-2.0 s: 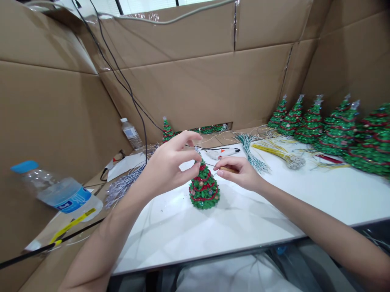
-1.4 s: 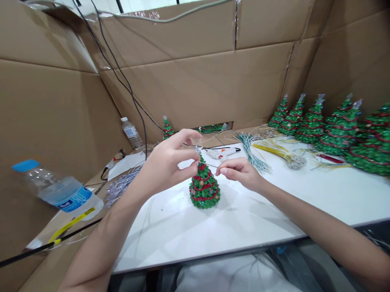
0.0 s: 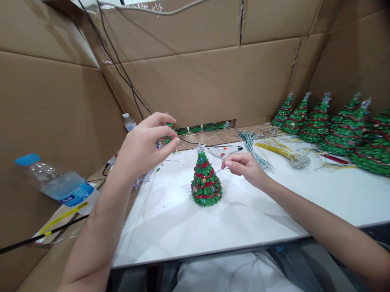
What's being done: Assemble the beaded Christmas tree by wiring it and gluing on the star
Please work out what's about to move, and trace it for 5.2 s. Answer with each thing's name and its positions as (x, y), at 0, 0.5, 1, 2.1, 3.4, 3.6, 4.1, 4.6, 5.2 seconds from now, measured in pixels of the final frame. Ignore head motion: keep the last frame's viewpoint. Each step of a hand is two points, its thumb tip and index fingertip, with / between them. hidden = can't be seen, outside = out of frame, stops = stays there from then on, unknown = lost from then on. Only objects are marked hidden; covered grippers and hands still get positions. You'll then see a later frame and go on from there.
thin silver wire: (219, 161) (219, 158) (219, 157) (219, 156) (215, 157) (212, 159) (210, 160) (210, 159) (210, 153)
left hand: (177, 139)/(176, 145) (162, 149)/(163, 151) (189, 143)/(190, 145) (196, 154)/(200, 150) (201, 144)/(196, 152) (202, 144)/(196, 152) (207, 145)/(196, 153) stops
right hand: (224, 163)/(223, 171) (226, 161)/(224, 169) (226, 160)/(224, 168) (227, 161)/(225, 168) (226, 163)/(222, 170) (223, 165)/(219, 172) (219, 167)/(216, 171) (220, 166)/(221, 175) (217, 158)/(218, 163)

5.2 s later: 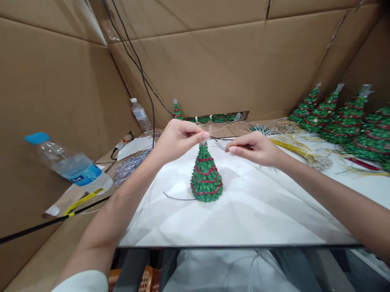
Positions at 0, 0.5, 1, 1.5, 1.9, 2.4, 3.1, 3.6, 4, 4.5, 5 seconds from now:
right hand: (228, 151)/(227, 157) (221, 135)/(233, 145) (217, 145)/(227, 152) (235, 132)/(245, 140) (239, 129)/(249, 139) (237, 131)/(249, 149) unknown

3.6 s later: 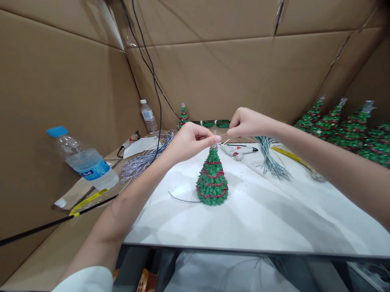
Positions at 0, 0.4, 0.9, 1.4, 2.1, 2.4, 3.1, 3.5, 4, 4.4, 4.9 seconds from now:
thin silver wire: (225, 142) (225, 144) (228, 145) (227, 144) (226, 144) (225, 150) (227, 145) (231, 145) (229, 150) (234, 144) (228, 148)
right hand: (232, 135)/(243, 137) (229, 147)/(240, 153) (246, 137)/(263, 149) (243, 133)/(260, 145) (231, 144)/(241, 148) (230, 153)/(238, 157) (231, 145)/(237, 152) (239, 137)/(259, 144) (243, 140)/(269, 154) (256, 136)/(280, 148) (240, 136)/(267, 147)

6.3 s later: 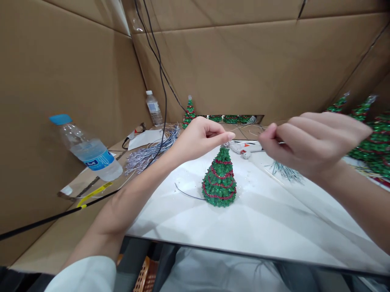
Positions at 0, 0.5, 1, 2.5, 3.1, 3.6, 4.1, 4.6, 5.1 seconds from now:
thin silver wire: (245, 142) (243, 142) (241, 139) (241, 142) (241, 140) (242, 140) (241, 143) (238, 144) (230, 148)
left hand: (239, 137)/(221, 149) (240, 137)/(220, 149) (243, 137)/(221, 149) (246, 140)/(223, 148) (246, 142)/(225, 149) (244, 139)/(225, 148) (247, 137)/(220, 148) (245, 139)/(222, 149) (234, 135)/(221, 150)
right hand: (276, 128)/(295, 151) (268, 129)/(286, 148) (254, 132)/(271, 141) (263, 133)/(292, 155) (258, 132)/(269, 143) (260, 133)/(275, 146) (264, 128)/(288, 155) (262, 128)/(290, 163) (249, 139)/(281, 172)

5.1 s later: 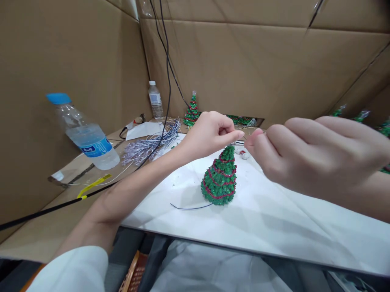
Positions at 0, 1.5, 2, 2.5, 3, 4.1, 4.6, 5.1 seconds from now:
thin silver wire: (241, 144) (245, 138) (249, 140) (247, 141) (247, 135) (244, 138) (247, 145) (246, 144)
left hand: (242, 133)/(228, 146) (248, 136)/(228, 148) (247, 134)/(229, 147) (244, 134)/(229, 146) (248, 135)/(231, 146) (261, 137)/(227, 147) (258, 135)/(227, 147) (249, 135)/(228, 146)
right hand: (261, 136)/(294, 169) (253, 127)/(276, 132) (261, 128)/(301, 139) (261, 128)/(293, 145) (261, 117)/(286, 130) (248, 124)/(267, 129) (252, 142)/(295, 149) unknown

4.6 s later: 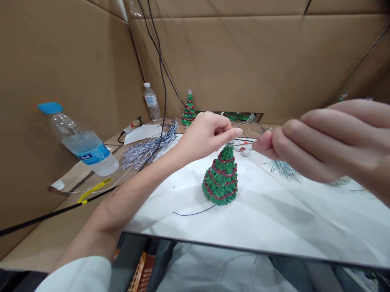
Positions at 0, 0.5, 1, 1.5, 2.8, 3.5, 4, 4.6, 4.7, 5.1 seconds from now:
thin silver wire: (244, 144) (243, 143) (242, 143) (239, 142) (241, 138) (238, 139) (246, 136) (237, 138) stops
left hand: (256, 133)/(224, 146) (246, 132)/(225, 145) (244, 133)/(224, 146) (243, 133)/(225, 146) (250, 133)/(227, 146) (255, 135)/(227, 146) (252, 133)/(226, 146) (256, 132)/(224, 147) (255, 133)/(224, 147) (252, 133)/(226, 147)

